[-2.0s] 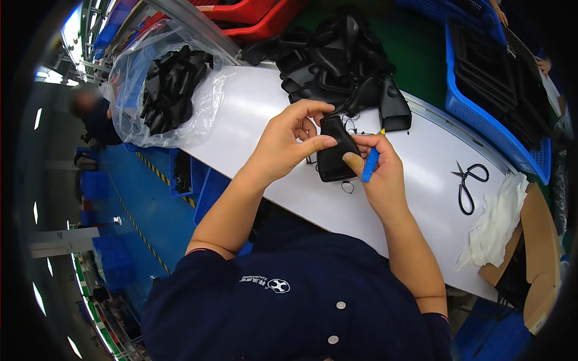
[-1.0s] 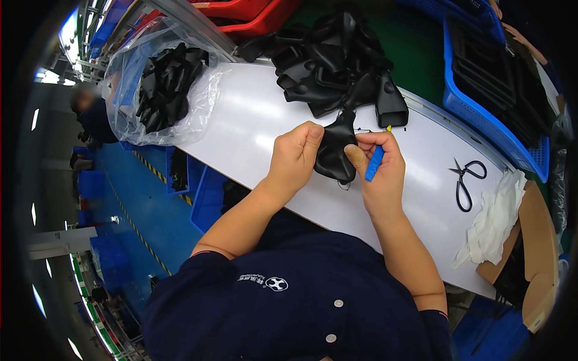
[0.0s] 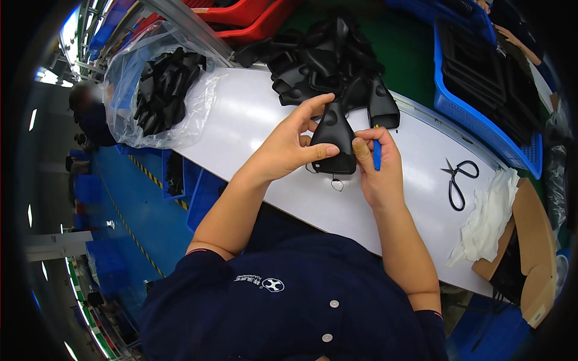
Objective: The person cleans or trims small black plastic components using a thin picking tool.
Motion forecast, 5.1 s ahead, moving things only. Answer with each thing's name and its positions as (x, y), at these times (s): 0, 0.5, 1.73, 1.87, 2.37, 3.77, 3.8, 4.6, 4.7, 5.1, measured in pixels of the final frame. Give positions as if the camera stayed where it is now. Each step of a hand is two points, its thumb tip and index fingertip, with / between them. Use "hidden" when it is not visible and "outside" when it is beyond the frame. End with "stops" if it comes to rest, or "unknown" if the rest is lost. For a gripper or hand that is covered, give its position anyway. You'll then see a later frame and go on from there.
blue-handled trimming tool: (377, 151) (368, 155) (372, 154) (394, 147) (383, 150) (375, 152) (377, 152) (390, 145) (387, 145) (393, 149)
black plastic boot-shaped cover: (334, 142) (327, 140) (329, 132) (355, 120) (343, 127) (338, 127) (339, 127) (345, 132) (340, 134) (351, 146)
left hand: (339, 147)/(331, 101) (321, 122)/(318, 113) (303, 127)/(300, 88) (279, 116)/(276, 85) (316, 119)/(318, 136) (314, 115)/(314, 128) (317, 118)/(316, 129) (275, 107)/(275, 96) (297, 122)/(289, 102) (273, 98)/(278, 94)
right hand: (355, 140)/(358, 134) (337, 149)/(342, 129) (347, 144)/(352, 126) (363, 133)/(370, 118) (358, 136)/(362, 123) (339, 152)/(360, 134) (341, 151)/(362, 134) (371, 131)/(376, 128) (370, 131)/(372, 129) (372, 136)/(374, 132)

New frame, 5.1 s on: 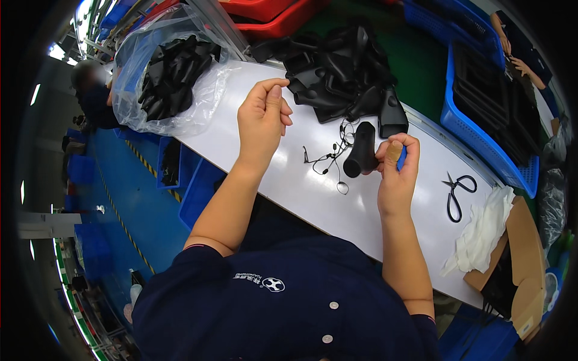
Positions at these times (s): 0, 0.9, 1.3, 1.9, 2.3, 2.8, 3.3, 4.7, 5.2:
blue-handled trimming tool: (402, 157) (416, 158) (395, 164) (381, 177) (373, 179) (424, 157) (404, 146) (496, 151) (498, 148)
black plastic boot-shaped cover: (362, 151) (375, 131) (360, 138) (351, 137) (343, 138) (374, 120) (353, 132) hidden hidden
left hand: (291, 95)/(295, 91) (258, 112)/(272, 103) (338, 141)/(338, 133) (342, 150)/(331, 131) (307, 118)/(310, 131) (274, 105)/(290, 95) (329, 111)/(320, 107) (229, 119)/(238, 101) (284, 135)/(290, 127)
right hand: (384, 143)/(385, 139) (383, 147)/(401, 140) (369, 156)/(384, 145) (343, 180)/(372, 154) (327, 187)/(359, 157) (424, 138)/(403, 135) (412, 138)/(394, 136) (492, 131)/(496, 133) (495, 130)/(500, 133)

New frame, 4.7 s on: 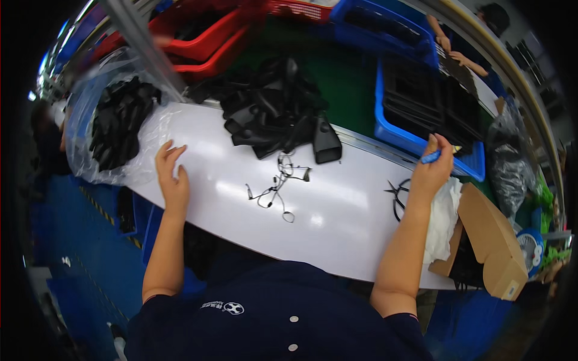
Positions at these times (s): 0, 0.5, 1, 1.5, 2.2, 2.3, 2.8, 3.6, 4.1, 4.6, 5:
blue-handled trimming tool: (437, 155) (440, 151) (422, 143) (383, 150) (359, 170) (364, 170) (330, 185) (322, 206) (323, 205) (326, 204) (330, 202)
black plastic boot-shaped cover: (326, 143) (326, 143) (326, 143) (326, 143) (296, 156) (286, 155) (273, 175) (271, 186) stops
left hand: (178, 165)/(184, 147) (231, 176)/(235, 167) (226, 168)/(232, 163) (253, 170)/(266, 155) (299, 170)/(291, 142) (291, 163)/(282, 145) (274, 178)/(258, 150) (278, 180)/(279, 169) (286, 184)/(274, 172) (288, 185)/(275, 175) (290, 185)/(277, 175)
right hand: (431, 138)/(435, 138) (435, 135)/(441, 136) (409, 126)/(423, 131) (368, 138)/(379, 129) (339, 161)/(344, 141) (350, 156)/(345, 134) (307, 183)/(307, 175) (297, 199)/(301, 190) (298, 196)/(300, 188) (300, 195)/(304, 188) (303, 193)/(306, 186)

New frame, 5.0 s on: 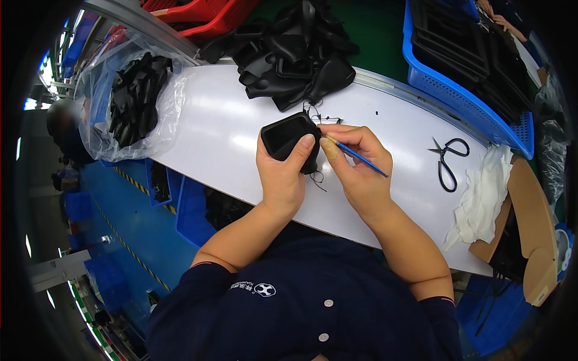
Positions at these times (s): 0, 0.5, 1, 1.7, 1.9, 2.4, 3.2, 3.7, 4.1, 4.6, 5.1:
blue-handled trimming tool: (358, 156) (350, 165) (368, 128) (366, 142) (367, 139) (367, 140) (361, 149) (365, 138) (344, 162) (354, 146) (362, 143)
black plastic boot-shaped cover: (292, 140) (299, 136) (292, 133) (303, 149) (304, 148) (303, 146) (313, 130) (285, 124) (272, 113) (271, 111) (293, 122)
left hand: (309, 137)/(294, 127) (317, 135)/(297, 129) (294, 124)/(286, 106) (307, 135)/(302, 116) (305, 136)/(299, 114) (308, 138)/(298, 114) (323, 144)/(313, 136) (286, 125)/(289, 106) (278, 114)/(272, 101) (276, 111)/(267, 99) (292, 121)/(295, 111)
right hand: (325, 145)/(328, 137) (334, 143)/(341, 132) (357, 120)/(362, 119) (332, 138)/(336, 132) (336, 134)/(337, 130) (334, 135)/(335, 133) (336, 135)/(339, 132) (334, 138)/(339, 133) (313, 156)/(317, 148) (323, 143)/(325, 138) (327, 141)/(331, 133)

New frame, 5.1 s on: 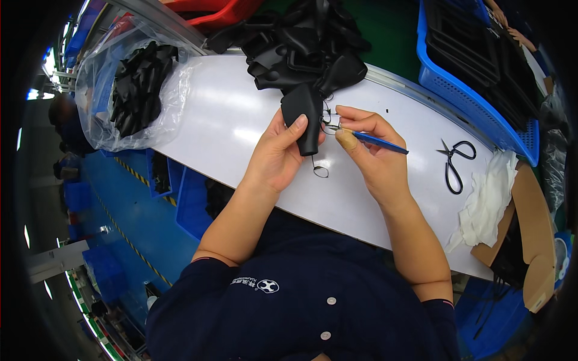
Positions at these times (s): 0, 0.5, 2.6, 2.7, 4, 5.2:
blue-handled trimming tool: (373, 140) (372, 143) (387, 125) (387, 125) (402, 121) (375, 139)
black plastic boot-shaped cover: (303, 116) (305, 118) (339, 133) (338, 133) (352, 119) (323, 136)
left hand: (302, 115)/(305, 104) (312, 123)/(309, 106) (270, 106)/(278, 101) (283, 113)/(287, 106) (336, 134)/(324, 105) (314, 120)/(308, 94)
right hand: (338, 137)/(342, 128) (337, 138)/(340, 129) (361, 121)/(365, 112) (360, 121)/(364, 112) (390, 110)/(389, 103) (346, 125)/(354, 119)

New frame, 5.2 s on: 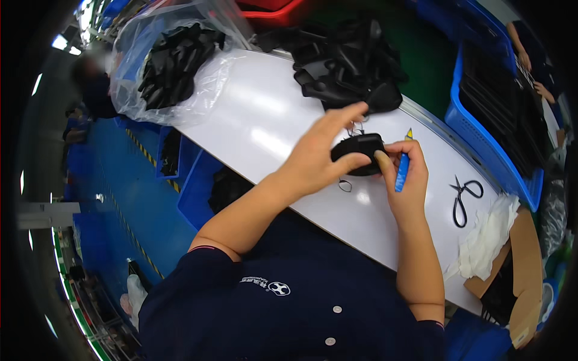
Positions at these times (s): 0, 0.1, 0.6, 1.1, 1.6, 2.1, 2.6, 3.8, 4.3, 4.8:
blue-handled trimming tool: (404, 166) (400, 175) (409, 165) (412, 165) (404, 166) (401, 169) (405, 175) (428, 165) (424, 170) (412, 164)
black plastic boot-shaped cover: hidden hidden hidden hidden (343, 58) (312, 60) (345, 115) hidden hidden hidden
black plastic boot-shaped cover: hidden hidden hidden hidden hidden hidden hidden (286, 36) (313, 28) (355, 126)
left hand: (357, 137)/(356, 112) (355, 140)/(353, 139) (153, 49)/(161, 48) (255, 79)/(258, 65) (356, 72)/(327, 45) (318, 74)/(306, 61) (345, 122)/(353, 118) (300, 41)/(296, 43) (302, 21)/(301, 18) (349, 100)/(358, 94)
right hand: (380, 148)/(389, 145) (373, 163)/(379, 158) (389, 150)/(391, 148) (402, 146)/(398, 135) (388, 151)/(390, 133) (381, 156)/(386, 147) (378, 161)/(384, 153) (407, 147)/(413, 144) (401, 151)/(406, 148) (388, 152)/(388, 148)

